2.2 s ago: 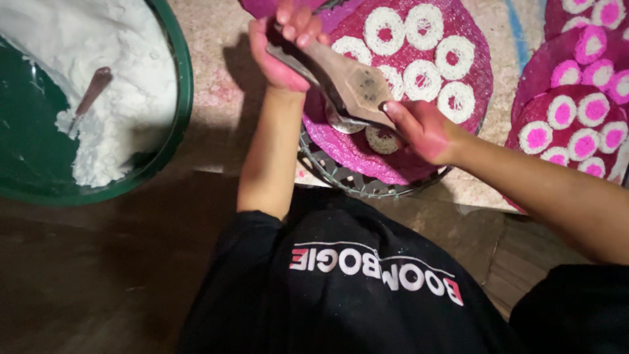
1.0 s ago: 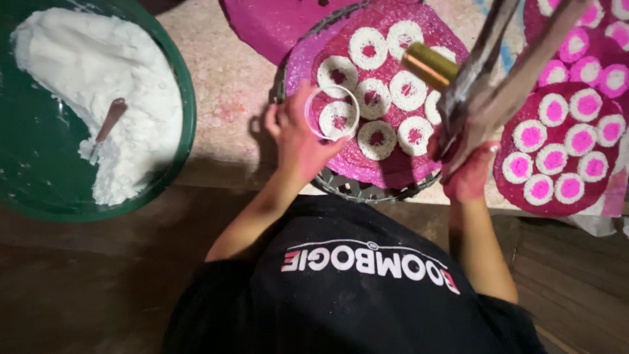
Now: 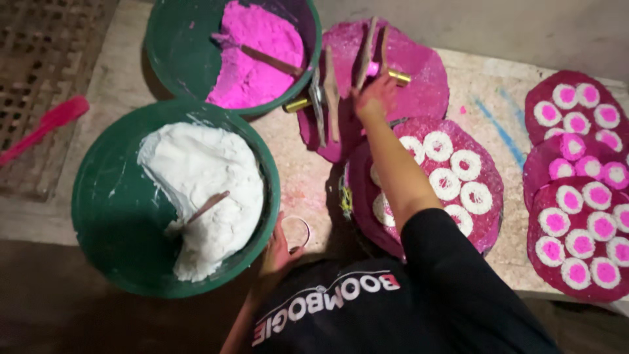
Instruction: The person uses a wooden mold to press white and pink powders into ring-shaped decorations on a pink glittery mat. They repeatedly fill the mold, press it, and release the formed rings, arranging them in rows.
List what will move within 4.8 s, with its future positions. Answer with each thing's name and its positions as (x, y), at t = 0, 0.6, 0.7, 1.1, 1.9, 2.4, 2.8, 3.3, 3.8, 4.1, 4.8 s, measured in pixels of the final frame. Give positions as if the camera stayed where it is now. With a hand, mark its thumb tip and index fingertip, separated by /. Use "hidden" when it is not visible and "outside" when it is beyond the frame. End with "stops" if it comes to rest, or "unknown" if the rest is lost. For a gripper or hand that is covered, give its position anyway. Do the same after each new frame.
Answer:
pink-stained wooden press with brass nozzle: (374, 67) (402, 108) (402, 141) (411, 162) (418, 157) (411, 154) (421, 160) (430, 160) (442, 175) (440, 172) (466, 176)
thin white plastic ring: (293, 233) (299, 224) (301, 222) (306, 214) stops
left hand: (304, 247)/(280, 212) (312, 157)/(322, 131) (307, 122)/(344, 104) (339, 108)/(362, 116) (351, 98)/(366, 109) (346, 100)/(364, 113) (361, 100)/(378, 112) (374, 105)/(389, 119) (380, 116)/(395, 129) (380, 117)/(394, 130) (410, 116)/(422, 131)
right hand: (350, 93)/(380, 76) (425, 135)/(416, 149) (437, 163)/(420, 189) (441, 174)/(442, 203) (445, 169)/(434, 194) (435, 167)/(433, 179) (451, 176)/(441, 194) (454, 175)/(451, 187) (466, 191)/(460, 212) (463, 186)/(460, 193) (493, 192)/(488, 213)

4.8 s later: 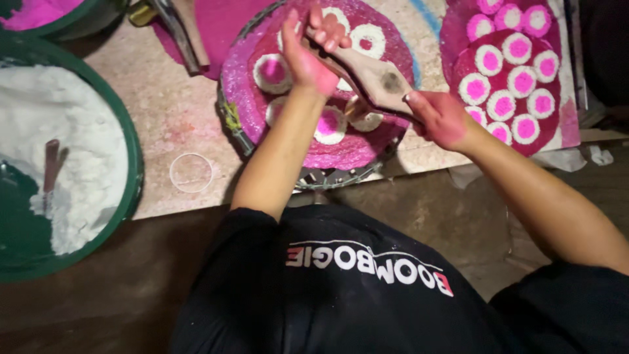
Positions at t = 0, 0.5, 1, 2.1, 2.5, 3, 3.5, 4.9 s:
pink-stained wooden press with brass nozzle: (375, 83) (376, 87) (372, 82) outside outside outside outside outside
left hand: (292, 11)/(313, 30) (301, 23)/(319, 41) (324, 65)/(343, 80) outside/(123, 348) outside outside outside outside
right hand: (409, 96)/(409, 120) (401, 98)/(400, 104) (402, 100)/(403, 115) outside outside outside outside outside

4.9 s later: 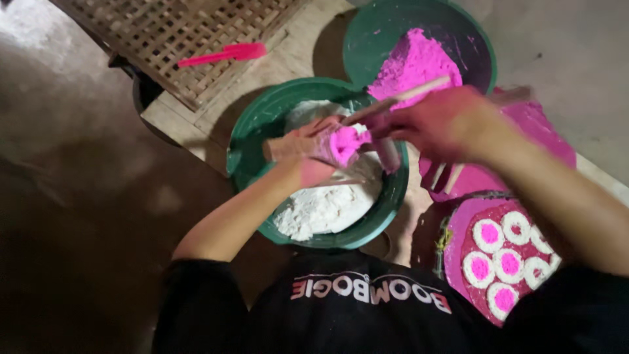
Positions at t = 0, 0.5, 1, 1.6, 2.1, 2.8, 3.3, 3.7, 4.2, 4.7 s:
pink-stained wooden press with brass nozzle: (344, 141) (291, 113) (294, 107) (315, 149) (316, 141) (378, 155) (397, 244) (474, 272) outside outside
round woven tray with pink mat and dough rings: (506, 256) (506, 256) (506, 256) (506, 256) (506, 256) (506, 256) (506, 256) (506, 256) (523, 255) (505, 246)
pink-stained wooden spatula stick: (432, 118) (323, 97) (342, 146) (408, 150) (412, 159) (399, 47) hidden hidden hidden hidden
left hand: (339, 147)/(346, 129) (298, 122)/(283, 97) (289, 105)/(277, 83) (325, 159)/(322, 133) (320, 148)/(322, 118) (349, 197)/(367, 183) (372, 204)/(388, 207) (463, 266)/(473, 259) (481, 295)/(458, 254) (445, 237)/(433, 216)
right hand: (402, 145)/(389, 136) (371, 151)/(351, 117) (349, 154)/(340, 131) (354, 164)/(343, 151) (354, 167)/(340, 147) (457, 115)/(403, 91) (425, 276)/(427, 255) (490, 315)/(484, 264) outside outside

